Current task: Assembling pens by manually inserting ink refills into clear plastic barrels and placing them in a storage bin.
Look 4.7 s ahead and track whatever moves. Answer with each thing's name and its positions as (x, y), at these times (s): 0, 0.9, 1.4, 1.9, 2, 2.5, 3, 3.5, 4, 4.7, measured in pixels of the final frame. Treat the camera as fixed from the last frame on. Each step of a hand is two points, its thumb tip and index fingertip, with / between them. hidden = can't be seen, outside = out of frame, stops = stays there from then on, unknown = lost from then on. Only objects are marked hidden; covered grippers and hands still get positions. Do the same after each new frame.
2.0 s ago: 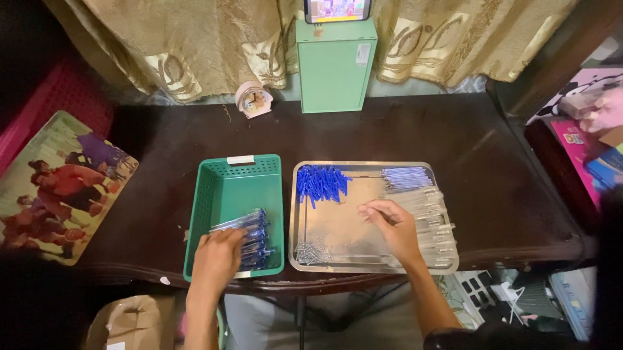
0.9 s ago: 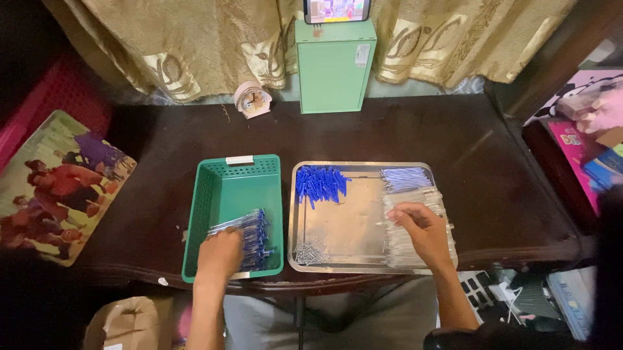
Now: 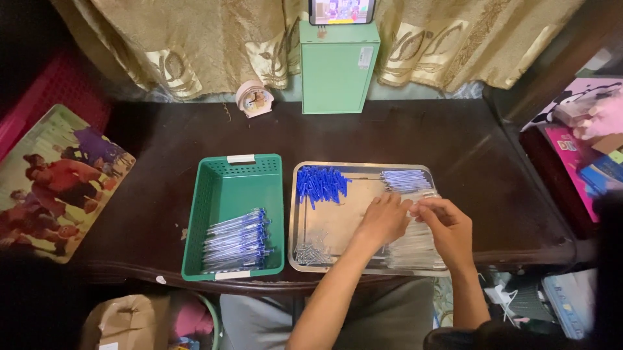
clear pen barrel: hidden hidden (359, 191) (303, 200) (302, 201) (304, 211) (303, 209) (303, 207) (302, 209) (314, 222)
small metal spring: hidden hidden hidden hidden hidden hidden hidden hidden (321, 241) (329, 216)
left hand: (405, 219)/(406, 208) (402, 223)/(410, 210) (346, 221)/(361, 195) (302, 208)/(301, 199) (299, 209)/(299, 202) (303, 216)/(303, 213) (301, 215)/(302, 210) (301, 215)/(301, 209) (301, 216)/(301, 210) (312, 227)/(313, 221)
right hand: (419, 209)/(418, 203) (426, 212)/(427, 206) (415, 213)/(414, 207) (353, 241)/(345, 230) (343, 247)/(334, 235) (321, 255)/(314, 237) (320, 255)/(319, 249) (319, 256)/(320, 251) (316, 249)/(319, 242) (333, 217)/(331, 213)

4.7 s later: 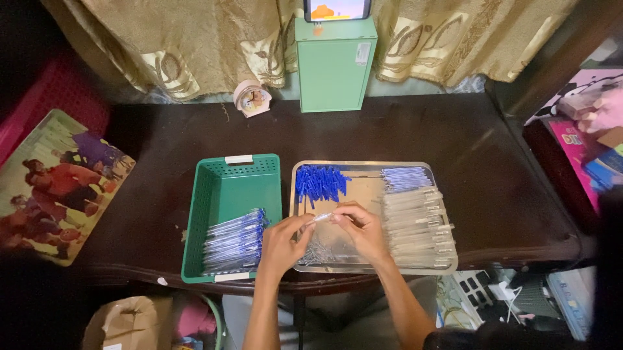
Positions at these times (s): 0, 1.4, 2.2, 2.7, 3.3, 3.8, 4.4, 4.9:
thin ink refill: hidden hidden hidden hidden (375, 187) (356, 199) (347, 203) (344, 203)
right hand: (335, 216)/(332, 212) (368, 198)/(362, 181) (412, 180)/(410, 178) (411, 179)/(411, 177) (386, 192)/(383, 189) (370, 199)/(364, 196) (361, 202)/(353, 199) (357, 202)/(349, 199)

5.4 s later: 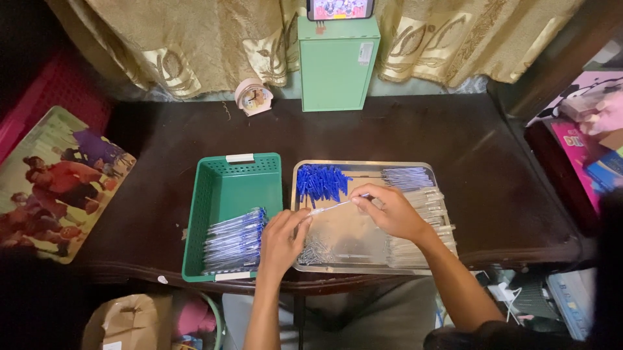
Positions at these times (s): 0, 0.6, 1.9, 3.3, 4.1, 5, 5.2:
clear pen barrel: (310, 214) (306, 212) (305, 211) (308, 213) (309, 216) (310, 220) (294, 220)
thin ink refill: (343, 203) (310, 209) hidden hidden hidden hidden hidden
blue pen clicker cap: hidden hidden (344, 172) (335, 196) (323, 207) (321, 215) (304, 218)
left hand: (309, 220)/(310, 215) (305, 219)/(307, 213) (304, 218)/(303, 214) (306, 219)/(306, 217) (308, 220)/(307, 220) (311, 222)/(313, 217) (292, 223)/(295, 220)
right hand: (355, 201)/(347, 199) (346, 198)/(340, 184) (347, 179)/(347, 179) (349, 186)/(348, 185) (332, 202)/(330, 198) (331, 212)/(330, 209) (341, 214)/(336, 210)

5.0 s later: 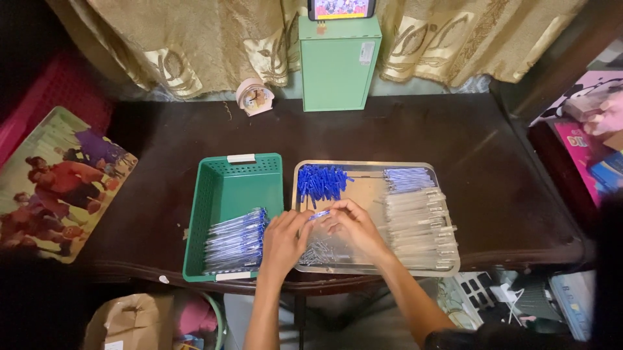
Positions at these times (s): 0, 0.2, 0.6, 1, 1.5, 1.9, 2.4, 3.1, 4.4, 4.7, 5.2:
clear pen barrel: (311, 219) (295, 219) (243, 236) (244, 239) (244, 241) hidden hidden hidden hidden hidden hidden
blue pen clicker cap: (322, 214) (306, 217) (255, 234) (258, 236) hidden hidden hidden hidden hidden hidden hidden
clear pen barrel: hidden hidden hidden hidden hidden hidden hidden hidden (402, 200) (347, 195) (308, 196)
left hand: (313, 221)/(315, 216) (294, 223)/(297, 219) (239, 244)/(243, 239) (245, 247)/(250, 239) (232, 252)/(242, 247) (293, 230)/(304, 223) (404, 223)/(406, 208) (404, 221)/(409, 214) (394, 209)/(393, 210) (334, 213)/(342, 191) (297, 212)/(309, 193)
right hand: (333, 211)/(331, 208) (342, 214)/(338, 210) (376, 213)/(370, 209) (400, 208)/(395, 207) (419, 207)/(414, 207) (428, 206)/(423, 206) (437, 204)/(431, 206) (436, 208)/(431, 210) (436, 213)/(430, 214) (397, 221)/(393, 219) (334, 255)/(331, 240)

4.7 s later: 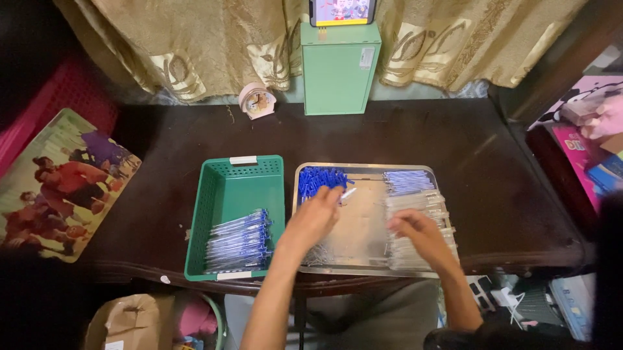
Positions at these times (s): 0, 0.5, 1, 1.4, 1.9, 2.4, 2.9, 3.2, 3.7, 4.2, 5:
clear pen barrel: (345, 195) (306, 197) (304, 204) (302, 203) (302, 203) (302, 203) (301, 203) (302, 204) (303, 203) (303, 203) (309, 209)
left hand: (332, 213)/(340, 192) (295, 212)/(307, 193) (304, 209)/(304, 199) (303, 208)/(301, 195) (304, 209)/(300, 198) (303, 209)/(301, 198) (304, 209)/(302, 199) (304, 209)/(302, 200) (304, 209)/(303, 201) (304, 209)/(303, 203) (311, 213)/(310, 211)
right hand: (394, 221)/(391, 220) (332, 255)/(329, 240) (328, 261)/(326, 248) (330, 261)/(329, 253) (337, 261)/(336, 255) (340, 261)/(337, 255) (337, 261)/(335, 259) (333, 263)/(334, 261) (333, 262)/(335, 258) (332, 264)/(336, 259) (339, 192)/(339, 185)

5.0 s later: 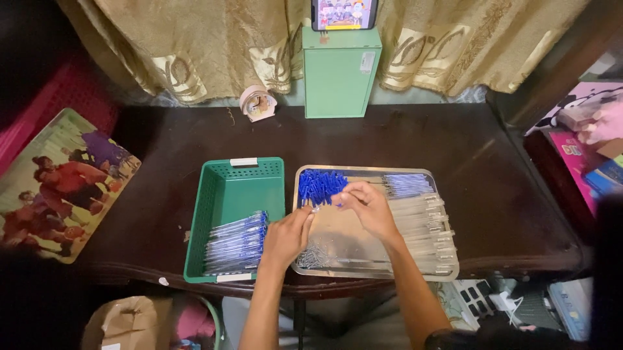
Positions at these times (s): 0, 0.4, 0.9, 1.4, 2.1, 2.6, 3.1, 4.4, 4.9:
small metal spring: (332, 199) (320, 203) (318, 204) (315, 202) hidden hidden hidden hidden hidden
thin ink refill: hidden hidden hidden hidden hidden hidden hidden (365, 177) (350, 198)
right hand: (342, 195)/(342, 188) (323, 200)/(323, 195) (322, 198)/(322, 193) (321, 200)/(317, 195) (338, 202)/(336, 181) (416, 181)/(411, 174) (411, 182)/(408, 182) (380, 181)/(377, 177) (360, 200)/(350, 198)

